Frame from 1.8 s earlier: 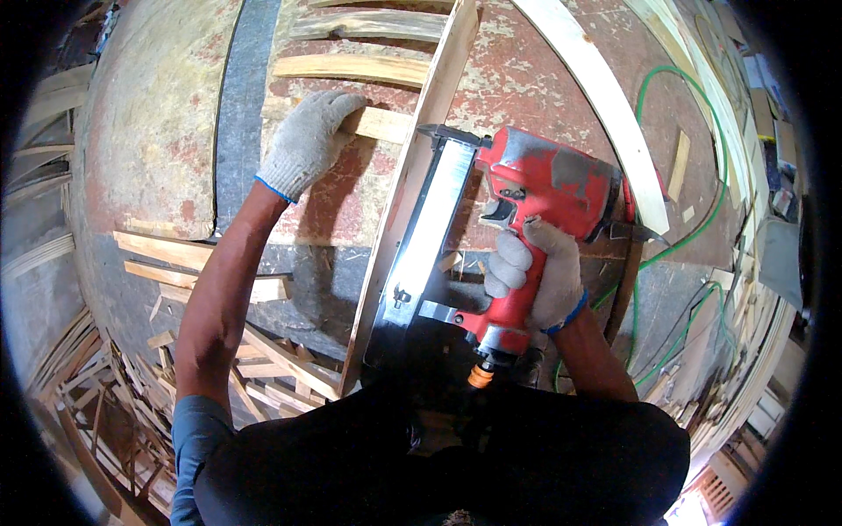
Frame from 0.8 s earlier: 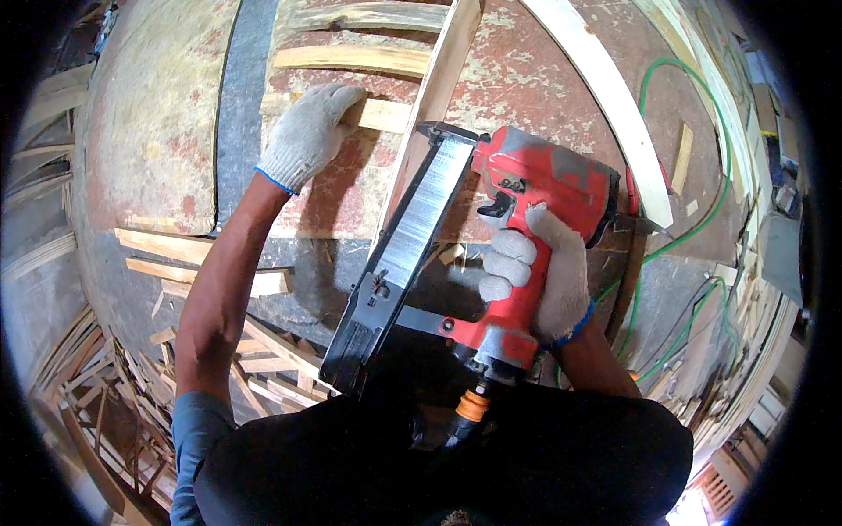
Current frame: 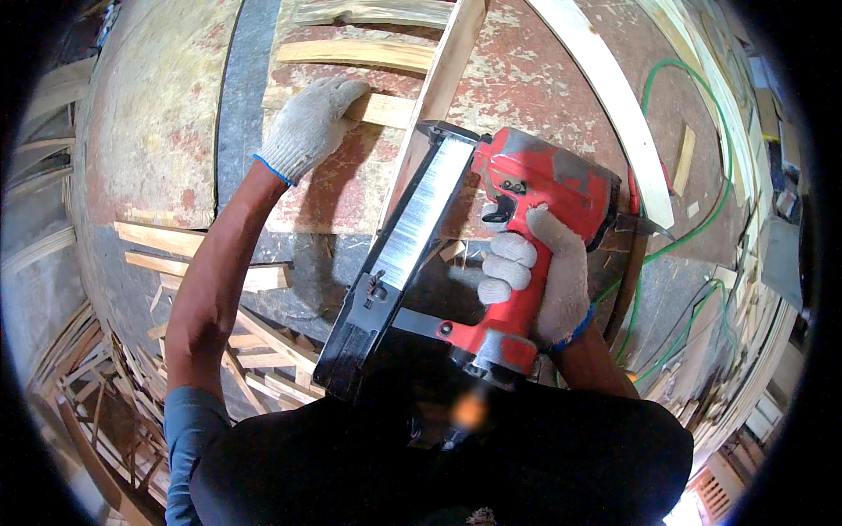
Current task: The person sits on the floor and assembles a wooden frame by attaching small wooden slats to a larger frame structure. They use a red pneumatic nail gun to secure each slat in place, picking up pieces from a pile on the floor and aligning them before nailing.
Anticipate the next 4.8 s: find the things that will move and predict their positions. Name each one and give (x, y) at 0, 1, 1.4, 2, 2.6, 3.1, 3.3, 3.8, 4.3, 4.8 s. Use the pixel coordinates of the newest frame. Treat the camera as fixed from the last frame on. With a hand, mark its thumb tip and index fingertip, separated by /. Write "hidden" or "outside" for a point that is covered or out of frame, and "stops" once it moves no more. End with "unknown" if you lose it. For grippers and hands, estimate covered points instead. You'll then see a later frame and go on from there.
red pneumatic nail gun: (500, 234) (525, 254) (519, 250) (521, 252) (513, 254) (532, 239) (534, 233) (534, 236) (522, 245) (512, 251)
wooden frame with curved rail and slats: (416, 142) (394, 142) (392, 133) (398, 129) (399, 164) stops
wooden slat with a knot: (362, 107) (324, 73) (320, 66) (327, 72) (318, 67) stops
short pale wooden slat: hidden hidden (265, 359) (265, 359) (265, 359) (265, 359) (266, 355) (265, 356) (254, 342) (361, 300)
left hand: (346, 114)/(361, 86) (394, 152)/(375, 151) (351, 83)/(351, 42) (352, 75)/(363, 56) (264, 150)/(261, 110) (253, 391)/(245, 382) (266, 373)/(261, 360) (268, 362)/(263, 345) (251, 357)/(245, 343) (372, 311)/(367, 282)
right hand: (542, 206)/(517, 226) (551, 245)/(536, 261) (545, 257)/(517, 261) (544, 264)/(506, 259) (530, 265)/(521, 265) (541, 252)/(525, 250) (536, 250)/(525, 256) (540, 248)/(530, 252) (530, 252)/(520, 251) (513, 274)/(500, 265)

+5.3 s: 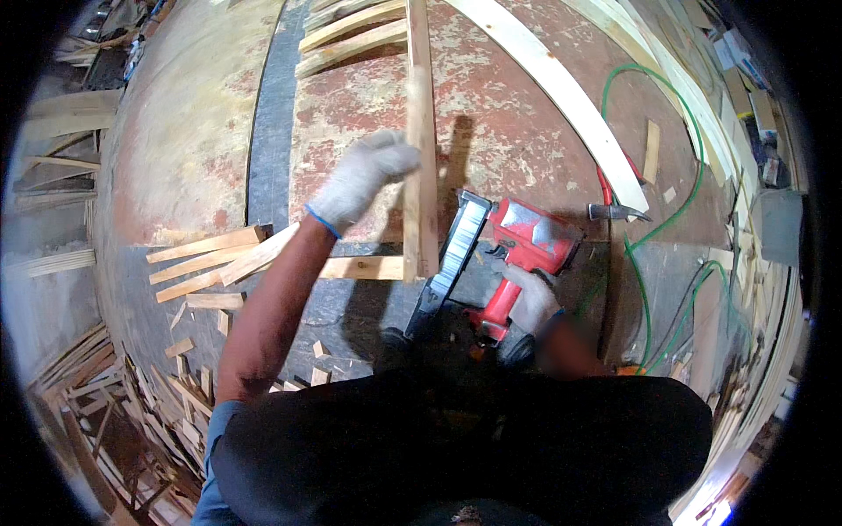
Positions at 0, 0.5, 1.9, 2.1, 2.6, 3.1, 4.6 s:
red pneumatic nail gun: (507, 256) (509, 253) (542, 258) (540, 259) (528, 260) stops
short pale wooden slat: (416, 158) (346, 197) (362, 221) stops
left hand: (410, 156)/(418, 149) (327, 151)/(356, 149) (375, 234)/(375, 202) (378, 231)/(383, 202) (378, 235)/(386, 203) stops
right hand: (507, 265)/(498, 267) (521, 262)/(514, 265) (569, 259)/(550, 260) (566, 259)/(540, 255) (556, 256)/(553, 275) (554, 257)/(549, 275) (555, 247)/(550, 264)

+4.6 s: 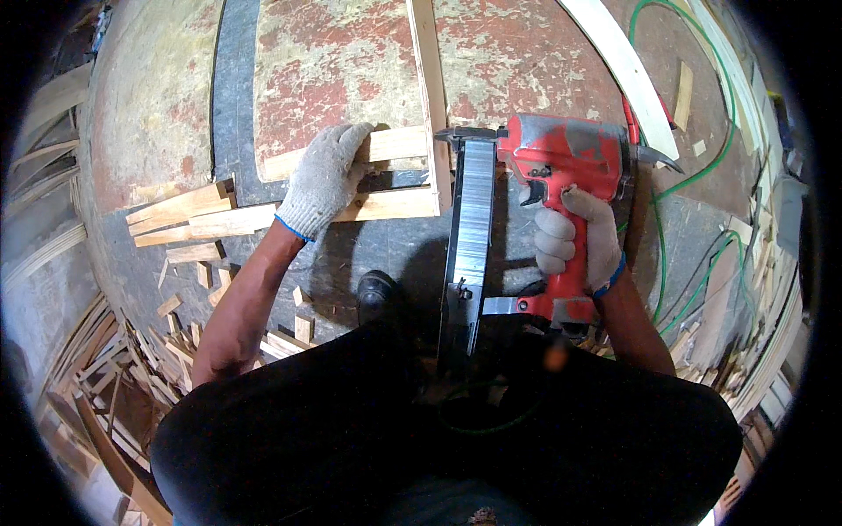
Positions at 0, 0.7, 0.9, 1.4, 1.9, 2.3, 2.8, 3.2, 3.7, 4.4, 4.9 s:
red pneumatic nail gun: (537, 197) (553, 201) (558, 197) (559, 201) (557, 181) (548, 160) (541, 152) (541, 163) (548, 152) (533, 136) (531, 137)
short pale wooden slat: (237, 221) (237, 221) (219, 225) (243, 203) (327, 93) (337, 91) (329, 86) (346, 74) (323, 90) (338, 94) (339, 94)
left hand: (360, 164)/(366, 127) (344, 176)/(341, 132) (280, 223)/(264, 192) (255, 215)/(237, 187) (359, 101)/(352, 67) (366, 105)/(363, 65) (362, 88)/(345, 59) (373, 87)/(377, 51) (344, 107)/(345, 63) (361, 111)/(362, 69) (360, 111)/(362, 70)
right hand: (572, 186)/(564, 206) (597, 183)/(581, 205) (599, 189)/(593, 219) (595, 191)/(598, 230) (596, 182)/(590, 192) (591, 158)/(571, 164) (578, 152)/(557, 160) (573, 158)/(565, 173) (586, 153)/(555, 155) (574, 134)/(550, 145) (572, 130)/(545, 140)

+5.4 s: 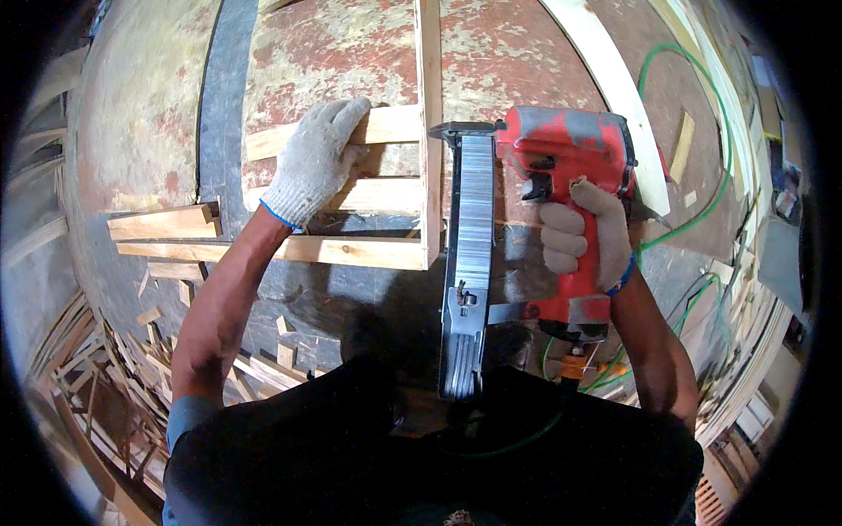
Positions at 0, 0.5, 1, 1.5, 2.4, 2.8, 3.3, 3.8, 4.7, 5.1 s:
red pneumatic nail gun: (534, 197) (545, 186) (546, 181) (542, 176) (554, 205) (517, 227) stops
claw hammer with wooden handle: (645, 217) (645, 217) (645, 217) (645, 217) (645, 217) (634, 237) (632, 233) (764, 112) outside outside
wooden frame with curved rail and slats: (429, 92) (429, 92) (429, 92) (429, 92) (432, 90) (428, 80) (260, 7) (310, 22) outside outside
short pale wooden slat: (334, 131) (334, 132) (333, 131) (334, 131) (333, 129) (319, 123) (275, 53) (331, 67) (388, 24) (404, 21)
left hand: (352, 147)/(362, 104) (350, 148)/(361, 104) (351, 141)/(362, 103) (354, 148)/(363, 103) (363, 146)/(377, 96) (364, 133)/(371, 87) (293, 42)/(265, 0) (330, 60)/(299, 25) (379, 47)/(342, 7) (391, 38)/(355, 4)
right hand: (580, 178)/(552, 180) (584, 169)/(553, 171) (582, 166)/(543, 173) (584, 161)/(550, 165) (580, 203)/(563, 220) (600, 264)/(618, 238) (609, 268)/(621, 266) (717, 206)/(737, 179) (697, 180)/(732, 146) (641, 52)/(657, 16)

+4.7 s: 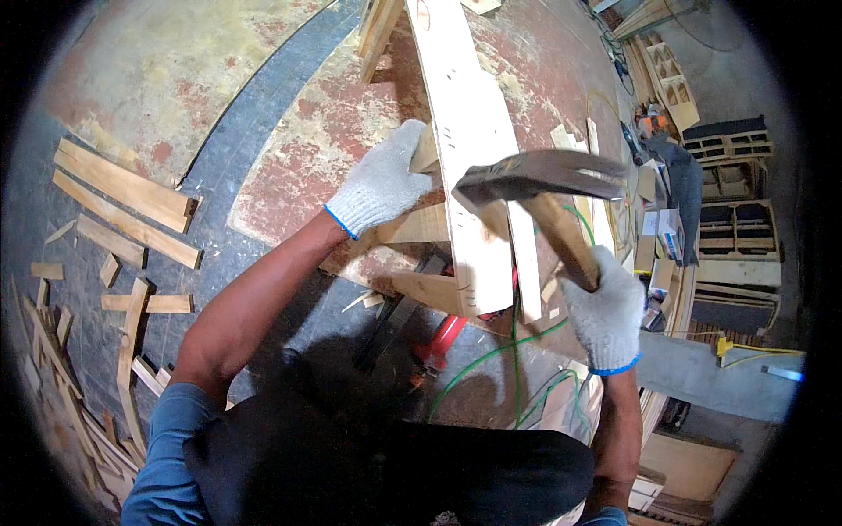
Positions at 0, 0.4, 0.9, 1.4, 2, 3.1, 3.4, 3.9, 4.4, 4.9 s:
red pneumatic nail gun: (441, 335) (441, 335) (441, 335) (441, 335) (441, 335) (441, 335) (441, 335) (458, 307) (470, 301) (476, 290)
claw hammer with wooden handle: (546, 204) (513, 144) (562, 184) (534, 329) (527, 330) stops
wooden frame with curved rail and slats: (463, 131) (473, 158) (473, 126) (421, 192) (383, 218) stops
short pale wooden slat: (421, 153) (432, 156) (428, 157) (320, 202) (279, 275) stops
short grayish wooden slat: hidden hidden hidden hidden hidden (195, 432) (168, 428) (168, 233) (299, 158) (350, 176)
left hand: (430, 174)/(420, 135) (439, 173)/(428, 139) (446, 182)/(437, 144) (368, 230)/(379, 205) (231, 306)/(226, 272) (212, 445)/(194, 439) (161, 417)/(163, 418) (155, 211)/(165, 208) (311, 151)/(314, 149) (351, 196)/(368, 165)
right hand: (563, 277)/(582, 265) (553, 227)/(567, 212) (549, 256)/(560, 248) (513, 361)/(513, 368) (473, 337)/(473, 332) (513, 266)/(505, 273) (509, 276)/(502, 285) (482, 296)/(476, 305) (465, 308)/(459, 311) (471, 308)/(462, 320)

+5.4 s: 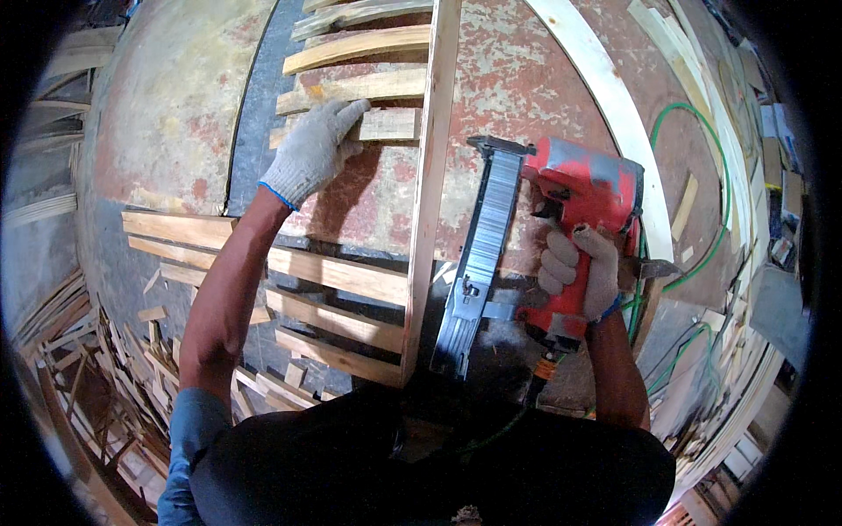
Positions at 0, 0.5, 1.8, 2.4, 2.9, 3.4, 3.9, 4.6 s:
red pneumatic nail gun: (553, 217) (531, 220) (515, 205) (513, 201) (508, 203) (511, 215) (523, 275) (537, 277)
left hand: (352, 145)/(362, 102) (359, 145)/(367, 106) (358, 143)/(368, 104) (360, 144)/(370, 105) (358, 149)/(370, 103) (358, 147)/(369, 104) (231, 236)/(219, 212) (232, 375)/(225, 368)
right hand: (582, 225)/(572, 239) (564, 232)/(556, 245) (562, 206)/(559, 237) (555, 206)/(526, 196) (555, 205)/(556, 242) (557, 207)/(554, 237) (582, 256)/(577, 274) (602, 229)/(578, 238)

